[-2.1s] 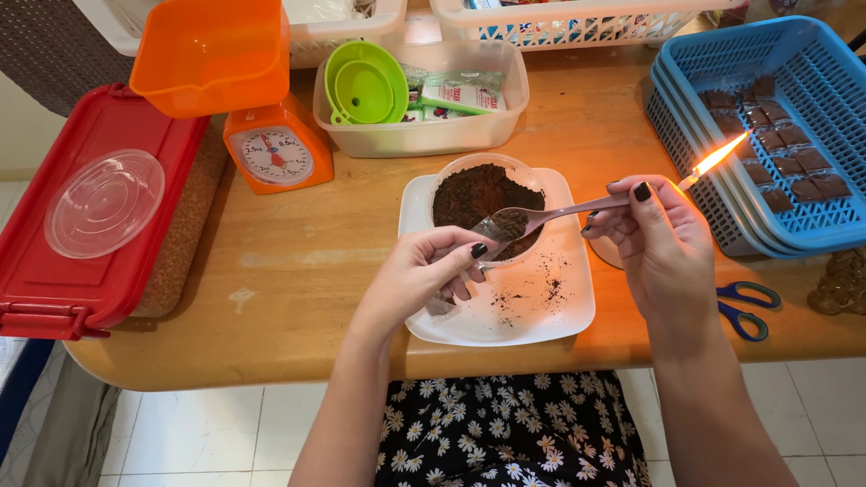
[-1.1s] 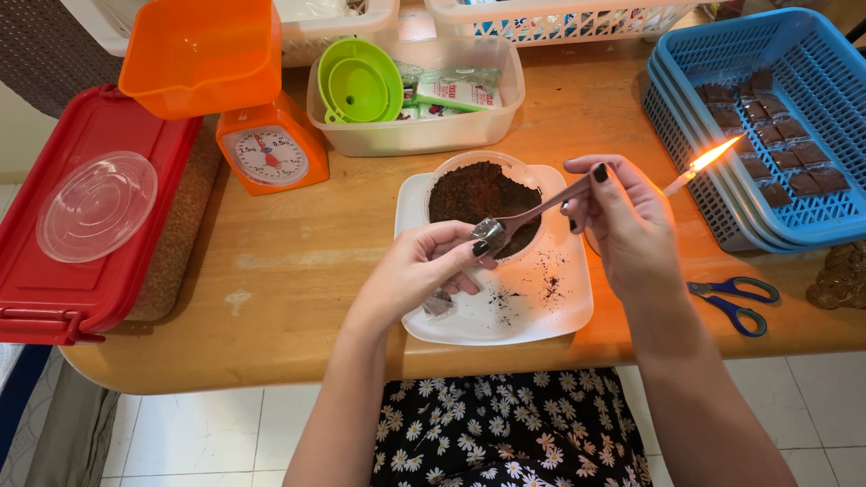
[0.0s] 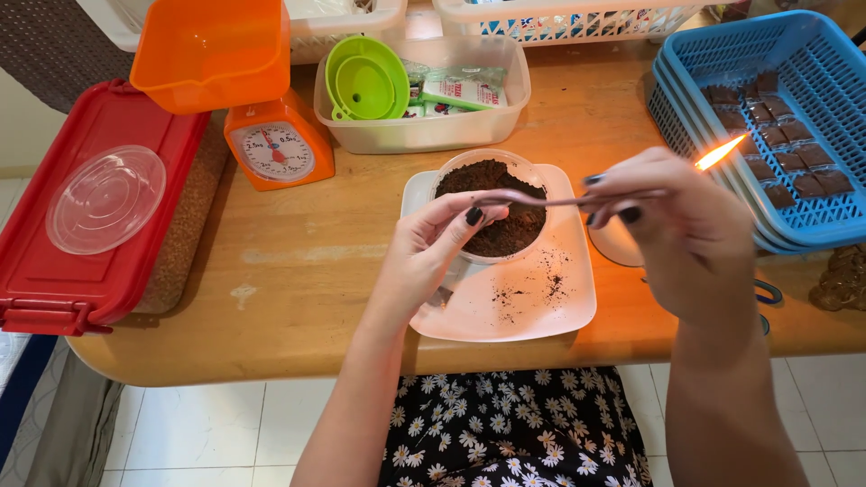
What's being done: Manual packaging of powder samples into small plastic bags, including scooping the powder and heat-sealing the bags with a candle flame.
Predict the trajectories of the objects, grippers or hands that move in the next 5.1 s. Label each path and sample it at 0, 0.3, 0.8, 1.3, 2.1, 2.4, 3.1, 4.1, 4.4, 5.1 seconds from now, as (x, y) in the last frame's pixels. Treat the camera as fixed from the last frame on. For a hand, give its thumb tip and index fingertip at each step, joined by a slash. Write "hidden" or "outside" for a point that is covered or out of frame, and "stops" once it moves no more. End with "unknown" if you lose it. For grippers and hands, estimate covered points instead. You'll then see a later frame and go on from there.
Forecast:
small pink spoon: (558, 203) (580, 200) (527, 215) hidden hidden hidden (530, 237) stops
small clear plastic bag of powder: (451, 271) (445, 245) (439, 235) (480, 266) (493, 291) (500, 245) (533, 271) (554, 304) (551, 307) (508, 312)
left hand: (478, 215)/(500, 195) (429, 209)/(453, 192) (424, 202)/(451, 179) (472, 237)/(503, 208) (490, 256)/(520, 220) (510, 284)/(487, 193) (522, 327)/(536, 299) (540, 351)/(559, 304) (549, 363)/(561, 319) (508, 329)/(526, 313)
right hand: (633, 202)/(597, 191) (650, 203)/(632, 190) (549, 267)/(538, 240) (478, 277)/(478, 274) (503, 268)/(502, 282) (524, 257)/(487, 257) (568, 235)/(549, 223) (600, 257)/(579, 241) (594, 274)/(570, 260) (541, 331)/(535, 333)

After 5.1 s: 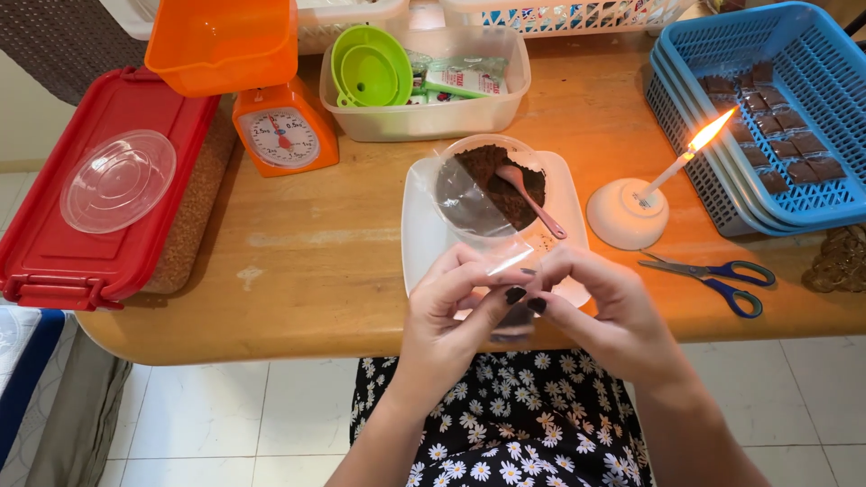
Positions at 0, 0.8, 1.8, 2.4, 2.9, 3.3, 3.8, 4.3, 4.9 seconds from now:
small clear plastic bag of powder: (509, 277) (526, 303) (557, 317) (552, 339) (556, 345) (561, 341) (554, 339) (550, 332) (553, 331)
left hand: (508, 291)/(526, 276) (519, 300)/(537, 289) (531, 321)/(542, 312) (525, 343)/(521, 299) (535, 344)/(550, 325) (529, 339)/(539, 316) (520, 332)/(535, 317) (521, 327)/(535, 315) (526, 326)/(538, 312)
right hand: (540, 296)/(534, 300) (543, 334)/(522, 295) (593, 324)/(624, 307) (598, 333)/(586, 328) (598, 341)/(581, 335) (604, 342)/(601, 329) (598, 342)/(597, 323) (587, 331)/(580, 313) (588, 325)/(580, 323)

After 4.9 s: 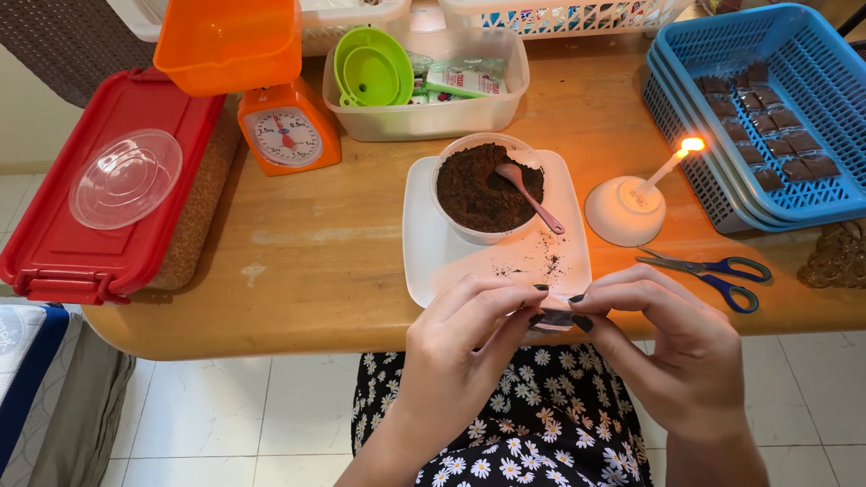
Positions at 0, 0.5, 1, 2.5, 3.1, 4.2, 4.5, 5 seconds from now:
left hand: (527, 311)/(538, 296) (527, 315)/(534, 315) (524, 316)/(532, 307) (530, 315)/(537, 312) (523, 313)/(530, 313) (544, 312)/(543, 309) (543, 318)/(542, 316) (534, 313)/(538, 315)
right hand: (587, 312)/(580, 309) (588, 318)/(581, 317) (598, 311)/(573, 297) (565, 312)/(566, 314) (583, 309)/(582, 310) (573, 317)/(572, 317) (575, 321)/(574, 324) (582, 326)/(582, 329)

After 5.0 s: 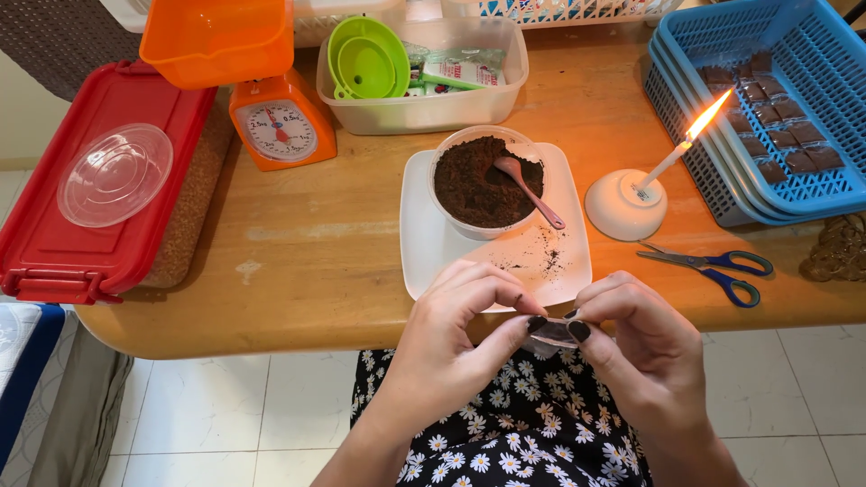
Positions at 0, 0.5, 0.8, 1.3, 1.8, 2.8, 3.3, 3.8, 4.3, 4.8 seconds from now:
small clear plastic bag of powder: (553, 335) (558, 335) (562, 332) (612, 300) (668, 241) (658, 191) (657, 190) (669, 188) (697, 189) (679, 190)
left hand: (533, 316)/(537, 317) (532, 316)/(533, 322) (537, 313)/(541, 312) (589, 292)/(595, 279) (651, 225)/(652, 222) (646, 178)/(642, 178) (639, 176)/(636, 177) (657, 171)/(652, 173) (696, 159)/(690, 163) (670, 167)/(665, 169)
right hand: (582, 328)/(581, 331) (590, 332)/(586, 332) (600, 326)/(594, 327) (655, 286)/(649, 287) (722, 234)/(694, 214) (679, 178)/(674, 190) (681, 176)/(679, 190) (696, 178)/(691, 192) (725, 185)/(717, 200) (707, 185)/(701, 199)

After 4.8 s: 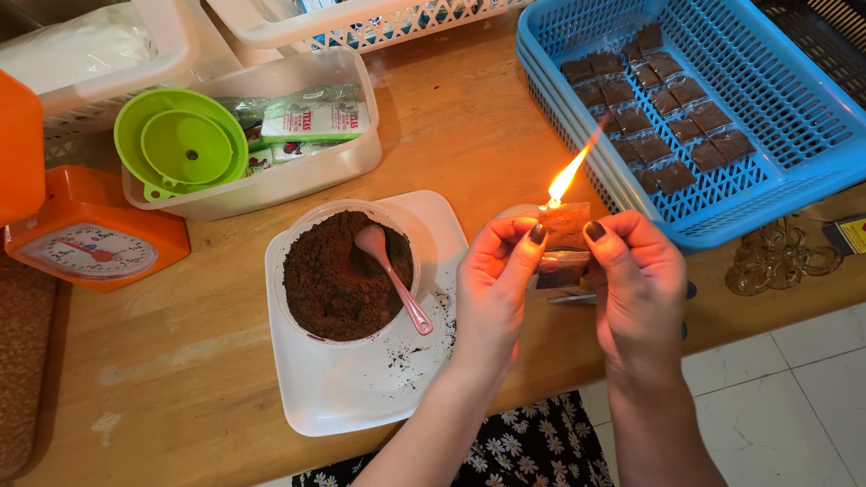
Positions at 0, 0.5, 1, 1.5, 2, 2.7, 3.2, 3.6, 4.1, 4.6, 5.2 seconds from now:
small clear plastic bag of powder: (563, 243) (532, 246) (565, 247) (590, 303) (564, 410) (533, 476) outside outside stops
left hand: (540, 229)/(541, 224) (505, 237)/(505, 232) (541, 228)/(541, 224) (557, 303)/(561, 293) (531, 418)/(534, 398) outside/(500, 476) outside outside outside outside outside
right hand: (596, 228)/(594, 243) (559, 226)/(560, 242) (593, 232)/(591, 246) (640, 305)/(631, 295) (591, 405)/(583, 390) (557, 471)/(549, 417) outside/(542, 478) outside/(520, 480) outside/(510, 479) outside outside

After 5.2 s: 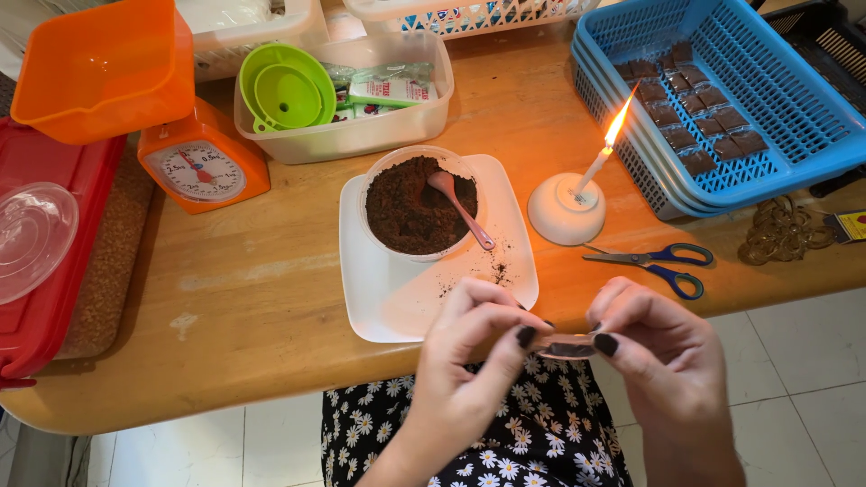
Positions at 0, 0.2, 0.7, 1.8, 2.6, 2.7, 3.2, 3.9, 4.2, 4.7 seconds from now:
small clear plastic bag of powder: (566, 348) (574, 340) (578, 359) (587, 323) (596, 234) (598, 223) (584, 202) (588, 196) (599, 196) (627, 196)
left hand: (525, 329)/(545, 326) (541, 337)/(546, 302) (559, 349)/(555, 346) (565, 318)/(569, 304) (587, 223)/(578, 207) (594, 212)/(582, 191) (573, 194)/(571, 187) (576, 186)/(575, 182) (586, 186)/(584, 181) (613, 180)/(610, 176)
right hand: (607, 338)/(606, 344) (608, 336)/(605, 340) (595, 349)/(597, 355) (625, 307)/(618, 314) (612, 230)/(608, 227) (611, 220)/(608, 217) (598, 192)/(596, 196) (600, 186)/(598, 189) (611, 187)/(608, 190) (642, 189)/(639, 195)

